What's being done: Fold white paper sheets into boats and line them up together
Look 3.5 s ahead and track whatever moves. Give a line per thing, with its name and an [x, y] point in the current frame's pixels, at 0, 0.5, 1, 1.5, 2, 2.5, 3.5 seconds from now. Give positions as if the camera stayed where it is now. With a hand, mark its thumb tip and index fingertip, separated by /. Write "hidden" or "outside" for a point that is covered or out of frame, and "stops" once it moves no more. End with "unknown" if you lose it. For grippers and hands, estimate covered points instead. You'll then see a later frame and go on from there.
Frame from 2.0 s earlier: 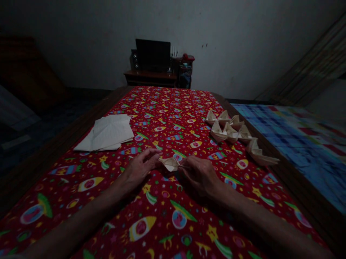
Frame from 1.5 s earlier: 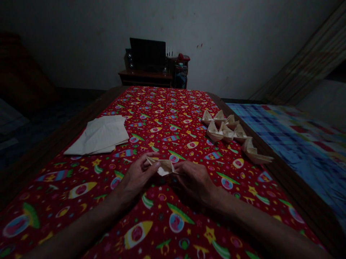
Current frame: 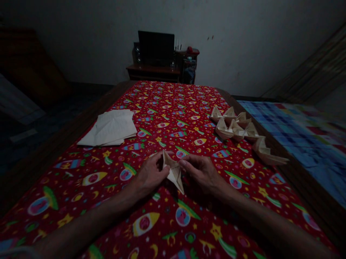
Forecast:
folded paper boat: [174, 173] [173, 173] [173, 174] [175, 172] [176, 171] [179, 168] [177, 173]
left hand: [169, 167]/[173, 155] [171, 165]/[174, 155] [172, 165]/[175, 158] [173, 167]/[177, 159] [174, 170]/[176, 156] [174, 160]/[177, 152] [174, 164]/[176, 157]
right hand: [181, 164]/[180, 171] [179, 170]/[178, 175] [177, 173]/[176, 175] [182, 171]/[179, 176] [184, 167]/[184, 174] [185, 164]/[184, 163] [184, 171]/[179, 172]

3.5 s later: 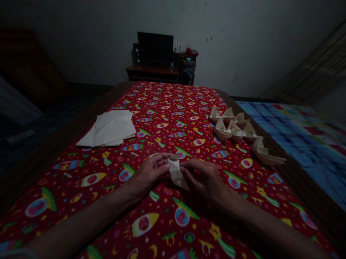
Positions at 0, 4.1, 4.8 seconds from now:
folded paper boat: [177, 173] [255, 148] [259, 146]
left hand: [173, 164]/[176, 157] [166, 174]/[176, 175] [168, 174]/[177, 177]
right hand: [183, 171]/[178, 172] [260, 152]/[255, 153] [262, 150]/[263, 154]

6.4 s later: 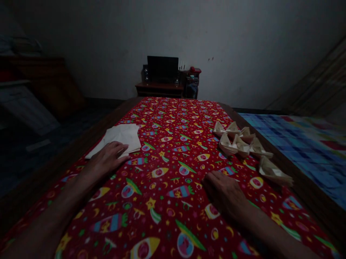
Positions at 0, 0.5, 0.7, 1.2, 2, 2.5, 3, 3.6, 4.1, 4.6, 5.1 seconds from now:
white paper sheet: [120, 137] [120, 137] [120, 137] [120, 137] [122, 138] [187, 169] [185, 179] [187, 182] [188, 177] [185, 168] [187, 168]
left hand: [129, 155]/[128, 148] [141, 147]/[137, 141] [140, 145]/[137, 142] [140, 146]/[136, 142] [135, 144]/[134, 145] [180, 200]/[179, 205] [164, 203]/[180, 181] [164, 188]/[175, 191] [169, 176]/[162, 185] [166, 169]/[160, 172] [182, 183]/[190, 172]
right hand: [207, 182]/[209, 188] [208, 182]/[210, 189] [207, 182]/[210, 188] [207, 182]/[209, 188] [208, 183]/[209, 189] [197, 198]/[189, 182] [203, 196]/[193, 196] [203, 206]/[197, 192] [202, 176]/[202, 181] [197, 165]/[200, 170] [197, 165]/[200, 170]

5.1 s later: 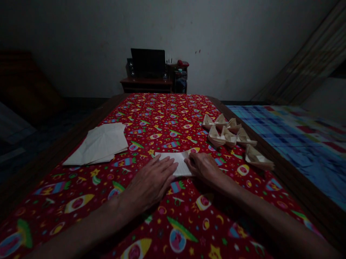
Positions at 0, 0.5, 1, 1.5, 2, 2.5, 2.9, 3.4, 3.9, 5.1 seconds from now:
white paper sheet: [174, 164] [172, 165] [173, 166] [173, 165] [173, 166] [171, 167] [177, 164] [178, 167] [178, 170] [176, 165]
left hand: [173, 179]/[180, 168] [180, 192]/[190, 177] [172, 196]/[182, 183] [163, 197]/[174, 182] [163, 187]/[168, 175] [158, 177]/[167, 164] [165, 157]/[162, 162] [166, 181]/[175, 161] [173, 195]/[182, 170] [167, 169]/[166, 169]
right hand: [188, 160]/[191, 164] [189, 158]/[192, 163] [190, 203]/[183, 176] [180, 200]/[174, 176] unknown

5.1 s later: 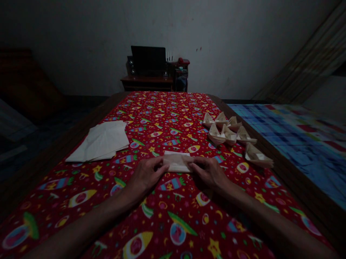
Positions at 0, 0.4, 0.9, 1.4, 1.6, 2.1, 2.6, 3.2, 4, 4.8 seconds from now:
left hand: [168, 166]/[167, 166] [166, 162]/[167, 145] [183, 183]/[188, 168] [175, 186]/[178, 167] [170, 186]/[173, 168] [166, 179]/[173, 169] [162, 172]/[170, 155] [173, 190]/[183, 177] [173, 174]/[167, 180] [170, 183]/[182, 176]
right hand: [191, 165]/[190, 169] [188, 161]/[192, 168] [189, 160]/[193, 167] [186, 191]/[180, 170] [192, 190]/[186, 170] [195, 168]/[192, 167] [190, 164]/[189, 166] [184, 185]/[182, 184] [185, 177]/[189, 182] [186, 184]/[183, 183]

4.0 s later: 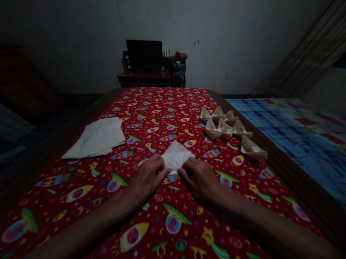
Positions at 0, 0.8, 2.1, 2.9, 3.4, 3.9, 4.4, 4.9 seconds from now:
white paper sheet: [176, 157] [177, 157] [176, 166] [170, 161] [167, 160] [167, 159] [167, 158] [170, 157]
left hand: [170, 168]/[164, 174] [166, 177]/[179, 170] [159, 167]/[168, 163] [151, 182]/[170, 167] [152, 182]/[170, 166] [154, 185]/[172, 166] [155, 186]/[173, 168] [156, 187]/[173, 170]
right hand: [181, 171]/[185, 175] [182, 178]/[179, 177] [187, 189]/[182, 186] [180, 170]/[178, 174] [175, 163]/[178, 165] [176, 164]/[180, 164] [176, 163]/[179, 163] [178, 175]/[171, 169]

